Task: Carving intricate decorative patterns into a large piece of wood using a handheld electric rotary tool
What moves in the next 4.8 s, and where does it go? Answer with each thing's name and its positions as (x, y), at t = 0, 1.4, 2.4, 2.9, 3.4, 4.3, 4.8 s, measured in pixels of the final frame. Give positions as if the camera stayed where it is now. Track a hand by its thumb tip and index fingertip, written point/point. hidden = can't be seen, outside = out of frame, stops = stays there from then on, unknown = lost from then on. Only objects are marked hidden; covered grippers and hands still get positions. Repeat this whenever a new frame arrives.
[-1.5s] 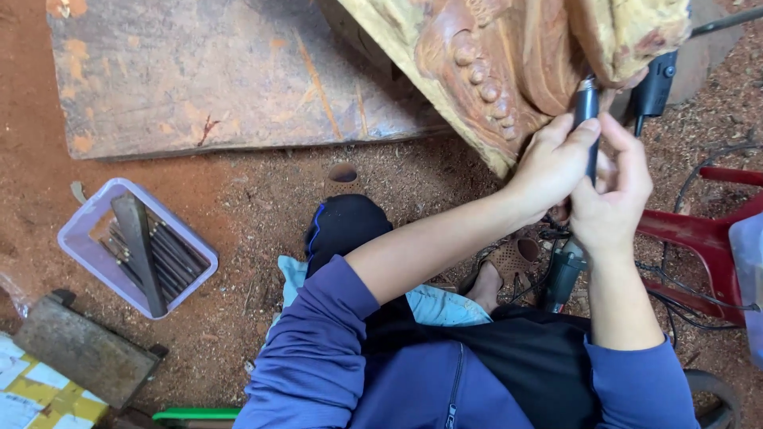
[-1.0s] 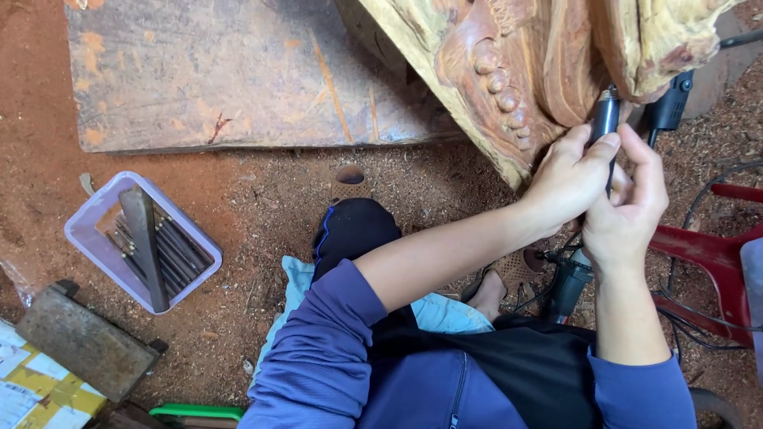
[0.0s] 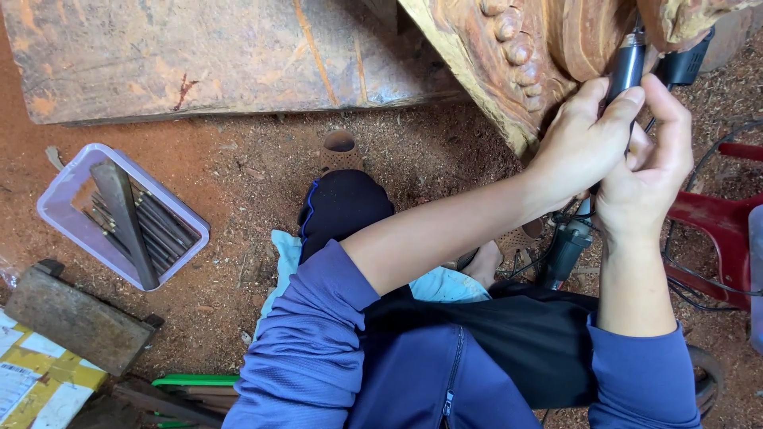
black handheld rotary carving tool: (625, 83) (630, 106) (633, 105) (627, 113) (618, 108) (596, 124) (744, 199)
left hand: (634, 92)/(637, 94) (640, 97)/(635, 110) (643, 101)/(639, 110) (638, 105)/(635, 116) (620, 101)/(627, 99) (593, 111)/(604, 114) (556, 243)/(566, 235)
right hand: (609, 119)/(649, 82) (612, 141)/(648, 86) (618, 140)/(652, 89) (616, 155)/(644, 94) (609, 147)/(647, 91) (591, 162)/(632, 106) (692, 196)/(711, 192)

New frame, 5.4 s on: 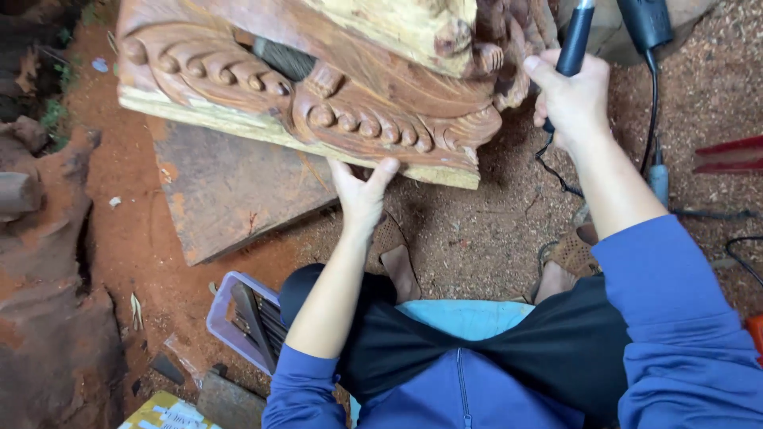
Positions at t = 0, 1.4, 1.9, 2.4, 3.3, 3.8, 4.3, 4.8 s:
black handheld rotary carving tool: (572, 54) (519, 120) (502, 95) (471, 104) (552, 138) (465, 198) (428, 196) (429, 191)
large carved wooden sculpture: (340, 72) (327, 110) (330, 68) (299, 58) (333, 92) stops
left hand: (392, 160)/(344, 128) (346, 178)/(330, 151) (320, 129)/(299, 96) (297, 129)/(259, 88) (344, 182)/(350, 179) (448, 207)/(457, 191) (424, 178)/(428, 172) (426, 175)/(428, 165)
right hand: (527, 59)/(535, 65) (479, 127)/(486, 127) (463, 103)/(471, 106) (435, 113)/(447, 109) (529, 151)/(546, 132) (461, 218)/(467, 176) (423, 209)/(423, 174) (425, 203)/(428, 169)

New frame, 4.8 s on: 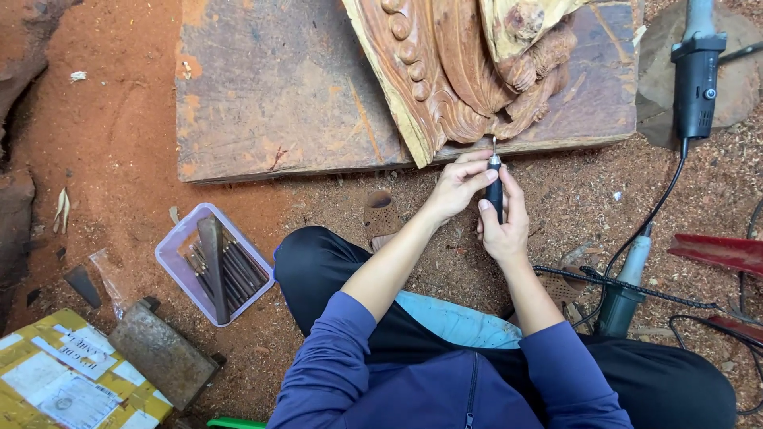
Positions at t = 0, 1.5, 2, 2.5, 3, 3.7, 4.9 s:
black handheld rotary carving tool: (494, 191) (502, 189) (520, 204) (586, 178) (575, 160) stops
left hand: (495, 174)/(498, 164) (504, 171)/(506, 161) (521, 186)/(524, 183) (572, 166)/(574, 155) (560, 153)/(561, 133) stops
right hand: (487, 201)/(505, 168) (495, 198)/(517, 165) (510, 219)/(532, 179) (580, 194)/(591, 157) (567, 165)/(568, 143) stops

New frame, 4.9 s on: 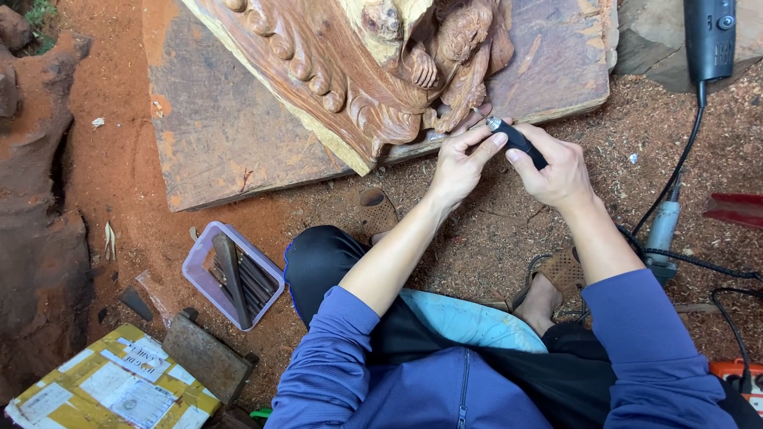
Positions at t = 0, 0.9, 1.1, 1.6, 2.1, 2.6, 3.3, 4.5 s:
black handheld rotary carving tool: (517, 143) (518, 139) (519, 139) (523, 135) (524, 134) (527, 130) (438, 200) (389, 202)
left hand: (503, 136)/(504, 116) (506, 130)/(503, 112) (505, 129)/(504, 109) (509, 127)/(509, 108) (514, 126)/(513, 106) (512, 121)/(510, 102) (441, 189)/(446, 180) (386, 183)/(395, 184)
right hand: (510, 150)/(508, 127) (511, 147)/(510, 126) (511, 145)/(510, 124) (513, 142)/(512, 121) (515, 141)/(514, 121) (517, 135)/(515, 113) (436, 218)/(450, 175) (390, 217)/(391, 178)

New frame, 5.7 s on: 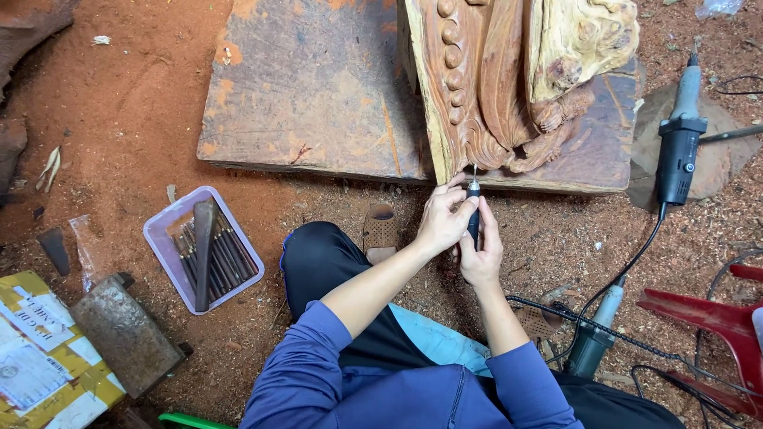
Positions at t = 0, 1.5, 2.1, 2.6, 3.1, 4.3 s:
black handheld rotary carving tool: (473, 214) (482, 216) (482, 206) (485, 206) (483, 202) (531, 269)
left hand: (475, 201)/(477, 200) (482, 208)/(486, 202) (484, 198)/(483, 187) (485, 196)/(488, 186) (484, 194)/(484, 181) (553, 250)/(555, 261)
right hand: (469, 230)/(485, 197) (474, 226)/(495, 202) (476, 214)/(480, 199) (482, 210)/(485, 195) (479, 206)/(482, 191) (645, 353)/(643, 350)

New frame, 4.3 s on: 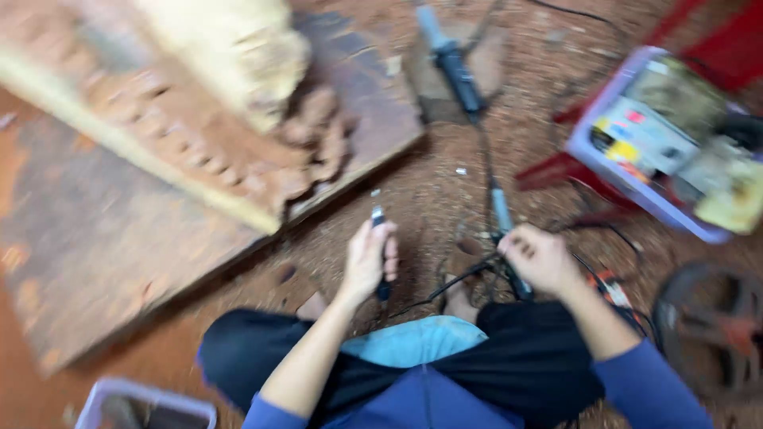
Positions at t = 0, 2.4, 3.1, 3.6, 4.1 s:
black handheld rotary carving tool: (380, 250) (381, 274) (405, 264) (485, 187) (494, 184)
left hand: (383, 224)/(394, 230) (387, 246)/(391, 255) (390, 269)/(394, 248) (434, 326)/(430, 319) (444, 349)/(436, 352)
right hand: (506, 245)/(504, 243) (515, 203)/(512, 190) (416, 288)/(405, 280) (462, 212)/(458, 222) (472, 209)/(470, 216)

